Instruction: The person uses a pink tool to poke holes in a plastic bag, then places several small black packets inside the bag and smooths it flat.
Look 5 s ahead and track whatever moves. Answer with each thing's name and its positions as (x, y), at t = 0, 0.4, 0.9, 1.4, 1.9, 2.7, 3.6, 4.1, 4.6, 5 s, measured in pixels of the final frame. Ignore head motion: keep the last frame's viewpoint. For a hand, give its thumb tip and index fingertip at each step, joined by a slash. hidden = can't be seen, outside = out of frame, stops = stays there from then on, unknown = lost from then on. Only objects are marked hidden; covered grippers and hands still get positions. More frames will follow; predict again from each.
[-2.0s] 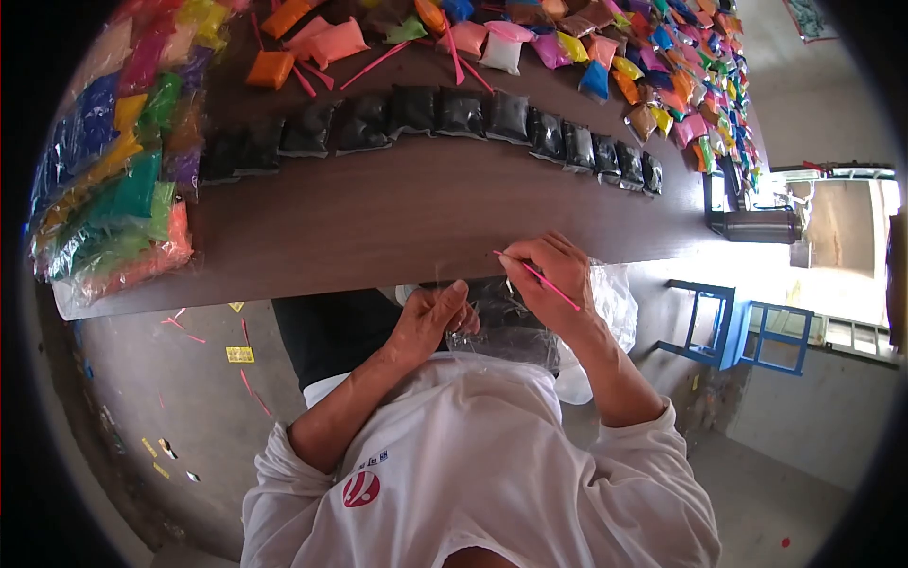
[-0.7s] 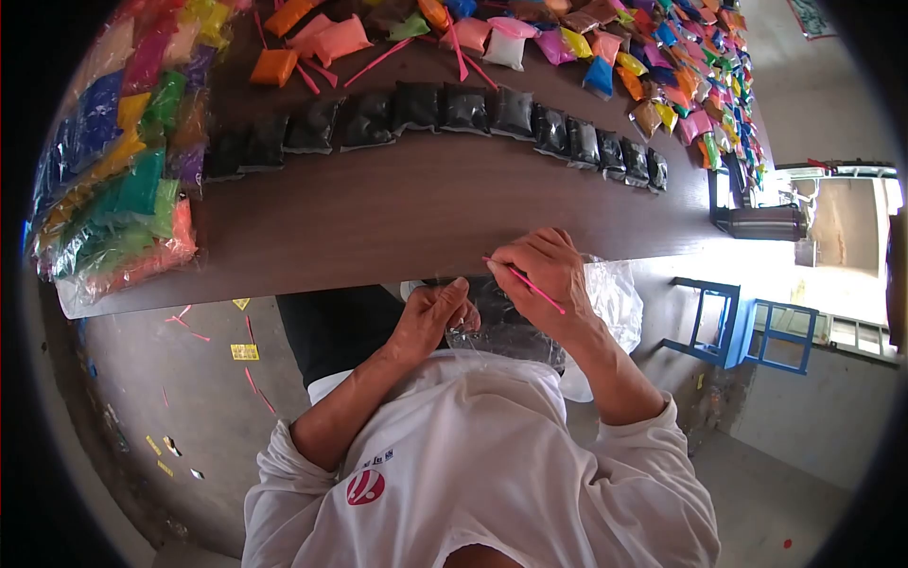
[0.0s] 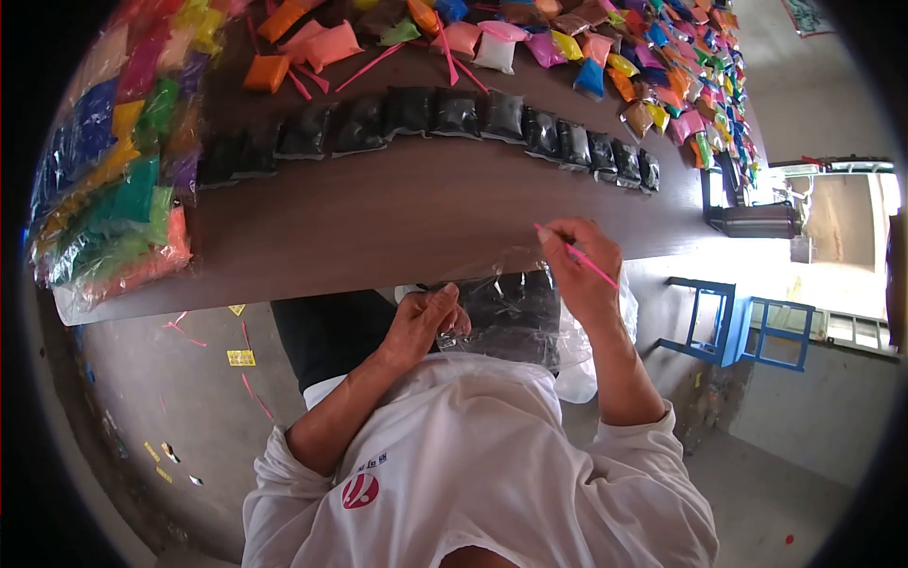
pink plastic tool: (582, 257) (545, 262) (689, 280) (681, 240) (704, 214) (675, 184) stops
clear plastic bag: (504, 312) (507, 319) (515, 322) (522, 325) (518, 319) (516, 318) (516, 322) (528, 326) (522, 331) (520, 328)
left hand: (451, 282)/(443, 331) (452, 286)/(439, 335) (451, 294)/(437, 337) (451, 294)/(437, 336) (453, 293)/(441, 328) (444, 293)/(434, 329) (444, 294)/(428, 330) (464, 296)/(448, 334) (474, 300)/(454, 335) (477, 298)/(456, 333)
right hand: (543, 237)/(550, 231) (512, 244)/(516, 236) (674, 255)/(674, 253) (672, 223)/(670, 220) (690, 193)/(690, 191) (693, 199)/(702, 175) (585, 289)/(563, 314) (604, 327)/(600, 313) (560, 304)/(558, 287) (555, 298)/(553, 295)

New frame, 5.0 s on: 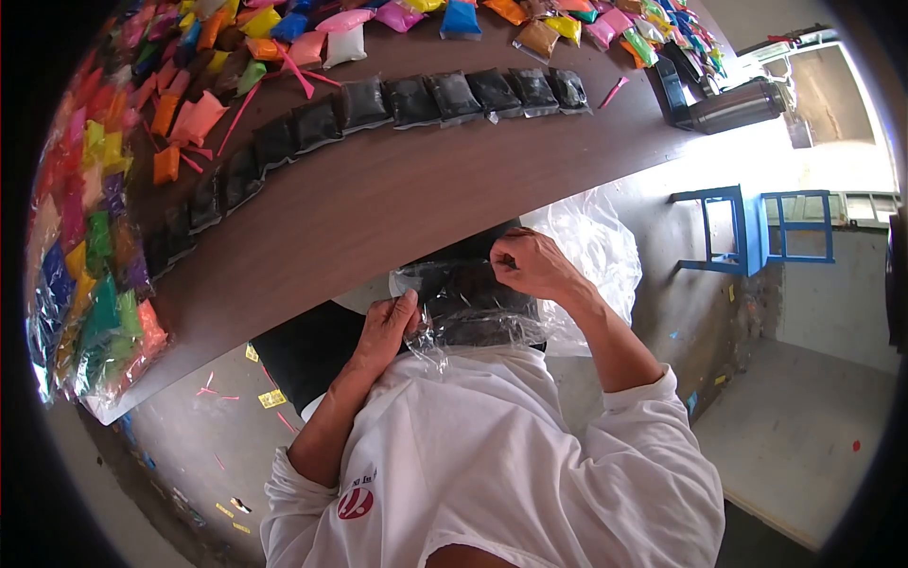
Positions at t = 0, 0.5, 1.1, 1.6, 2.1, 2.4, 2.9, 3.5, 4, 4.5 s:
clear plastic bag: (471, 307) (476, 305) (475, 304) (476, 305) (477, 303) (474, 300) (514, 319) (549, 335) (528, 265) (511, 280)
left hand: (411, 290)/(407, 329) (412, 292)/(408, 330) (411, 289)/(408, 329) (410, 290)/(408, 329) (411, 290)/(408, 329) (408, 289)/(406, 327) (405, 288)/(403, 328) (425, 282)/(419, 317) (449, 292)/(438, 323) (451, 306)/(444, 323)
right hand: (503, 263)/(501, 260) (510, 252)/(501, 252) (511, 258)/(504, 259) (507, 252)/(500, 256) (512, 254)/(506, 254) (581, 222)/(574, 212) (577, 200)/(587, 185) (550, 289)/(549, 285) (576, 196)/(552, 193) (528, 262)/(519, 233)

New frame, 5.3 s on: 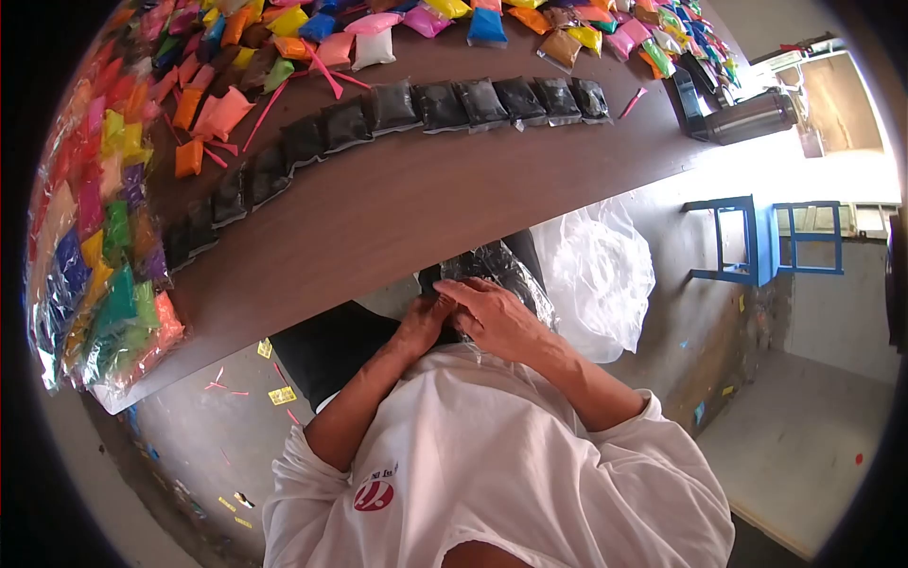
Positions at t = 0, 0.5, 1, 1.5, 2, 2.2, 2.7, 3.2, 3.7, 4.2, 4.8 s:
clear plastic bag: (499, 287) (520, 309) (503, 283) (508, 282) (521, 276) (514, 276) (511, 278) (516, 286) (527, 287) (520, 269) (483, 286)
left hand: (452, 289)/(459, 306) (443, 277)/(456, 323) (439, 290)/(452, 323) (453, 290)/(460, 313) (466, 292)/(456, 322) (456, 283)/(454, 316) (473, 291)/(465, 317) (474, 292)/(462, 316) (486, 292)/(473, 321) (424, 265)/(441, 308) (407, 270)/(432, 294)
right hand: (462, 317)/(443, 286) (509, 276)/(527, 282) (454, 276)/(458, 269) (464, 304)/(467, 265) (489, 305)/(489, 271) (498, 301)/(495, 269) (505, 295)/(499, 271) (577, 265)/(587, 247) (567, 257)/(586, 223) (588, 251)/(597, 243) (547, 280)/(554, 285)

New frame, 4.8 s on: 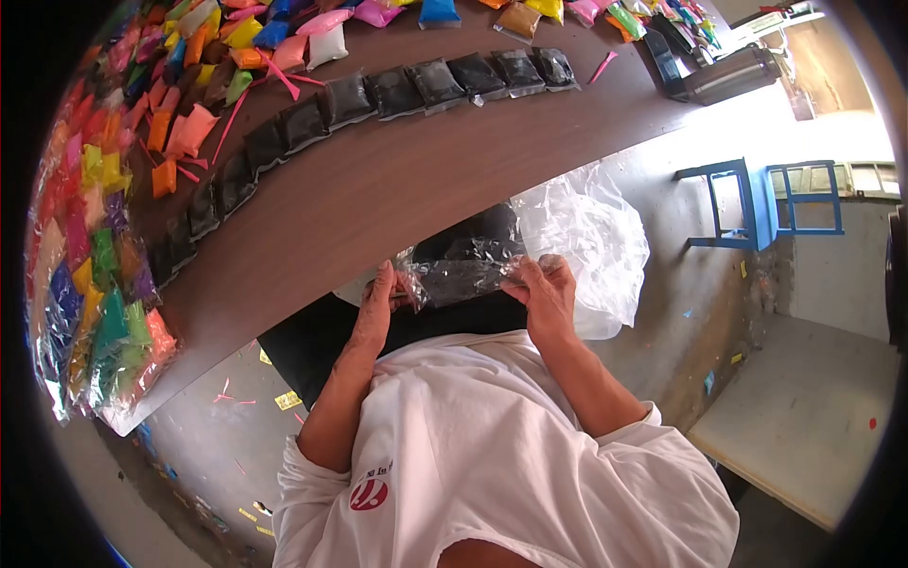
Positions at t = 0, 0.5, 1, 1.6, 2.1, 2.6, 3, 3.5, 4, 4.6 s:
clear plastic bag: (461, 270) (468, 263) (469, 265) (470, 266) (472, 266) (458, 269) (447, 273) (442, 284) (441, 285) (473, 272)
left hand: (381, 261)/(412, 283) (400, 265)/(409, 280) (387, 265)/(410, 287) (400, 271)/(410, 296) (408, 273)/(417, 288) (398, 268)/(409, 282) (376, 273)/(381, 276) (357, 268)/(367, 274) (351, 269)/(358, 277) (377, 276)/(387, 297)
right hand: (526, 257)/(535, 262) (517, 273)/(514, 274) (513, 280)/(514, 274) (526, 281)/(526, 277) (510, 283)/(529, 221) (479, 301)/(480, 296) (422, 339)/(418, 314) (529, 304)/(528, 300) (531, 353)/(526, 338) (574, 311)/(569, 306)

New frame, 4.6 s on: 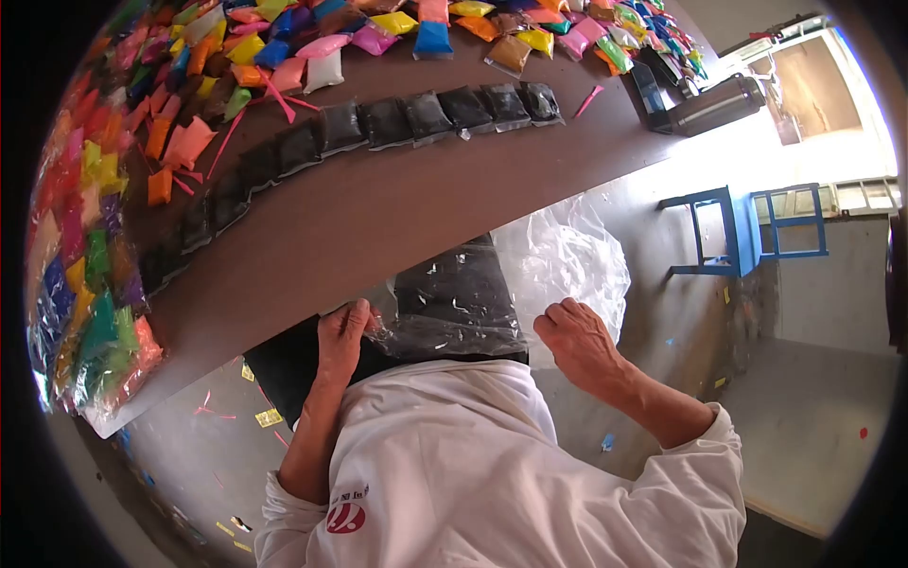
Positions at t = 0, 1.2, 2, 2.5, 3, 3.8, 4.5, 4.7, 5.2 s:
clear plastic bag: (454, 301) (448, 305) (459, 305) (445, 301) (439, 302) (464, 297) (319, 214) (323, 223) (310, 220)
left hand: (361, 300)/(370, 322) (374, 286)/(384, 296) (375, 286)/(382, 302) (367, 285)/(377, 293) (384, 295)/(381, 308) (438, 325)/(436, 323) (240, 269)/(251, 268) (236, 268)/(248, 266) (221, 264)/(244, 274)
right hand: (552, 340)/(547, 335) (480, 387)/(469, 375) (560, 341)/(564, 336) (519, 360)/(520, 313) (419, 361)/(415, 351) (470, 374)/(448, 340) (294, 330)/(271, 293) (279, 339)/(259, 316) (285, 338)/(267, 305)

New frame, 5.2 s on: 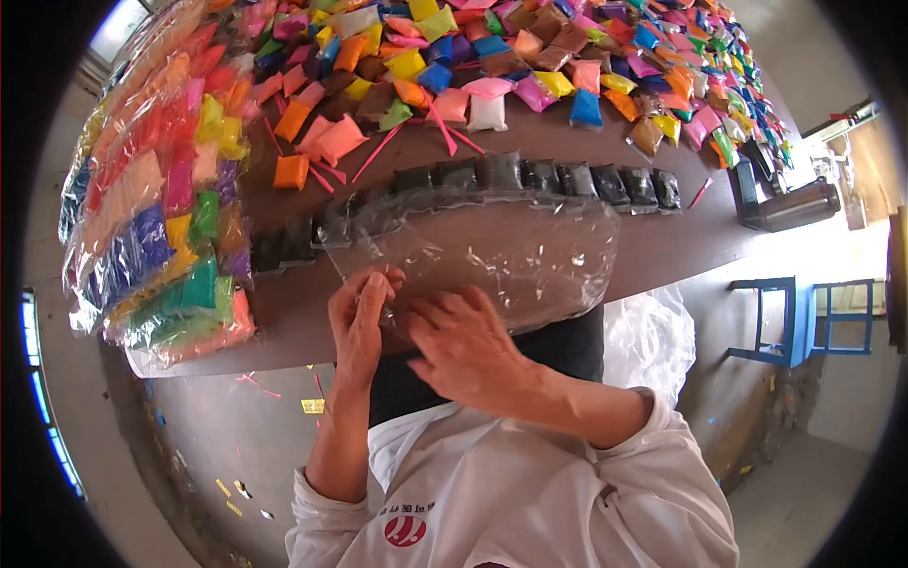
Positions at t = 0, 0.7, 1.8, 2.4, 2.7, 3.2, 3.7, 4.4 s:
clear plastic bag: (475, 260) (489, 274) (501, 293) (500, 267) (503, 245) (510, 255) stops
small black packet: (667, 190) (667, 190) (667, 190) (667, 190) (667, 190) (667, 190) (667, 190) (640, 185)
left hand: (377, 277)/(393, 290) (388, 283)/(407, 285) (397, 283)/(411, 288) (407, 287)/(413, 289) (404, 289)/(404, 286) (406, 291)/(407, 289) (405, 290)/(407, 290) (405, 291)/(405, 297)
right hand: (420, 358)/(414, 325) (410, 363)/(414, 337) (565, 327)/(578, 289) (471, 376)/(460, 319) (431, 366)/(425, 324) (499, 391)/(488, 352) (676, 219)/(668, 183) (657, 205)/(651, 173)

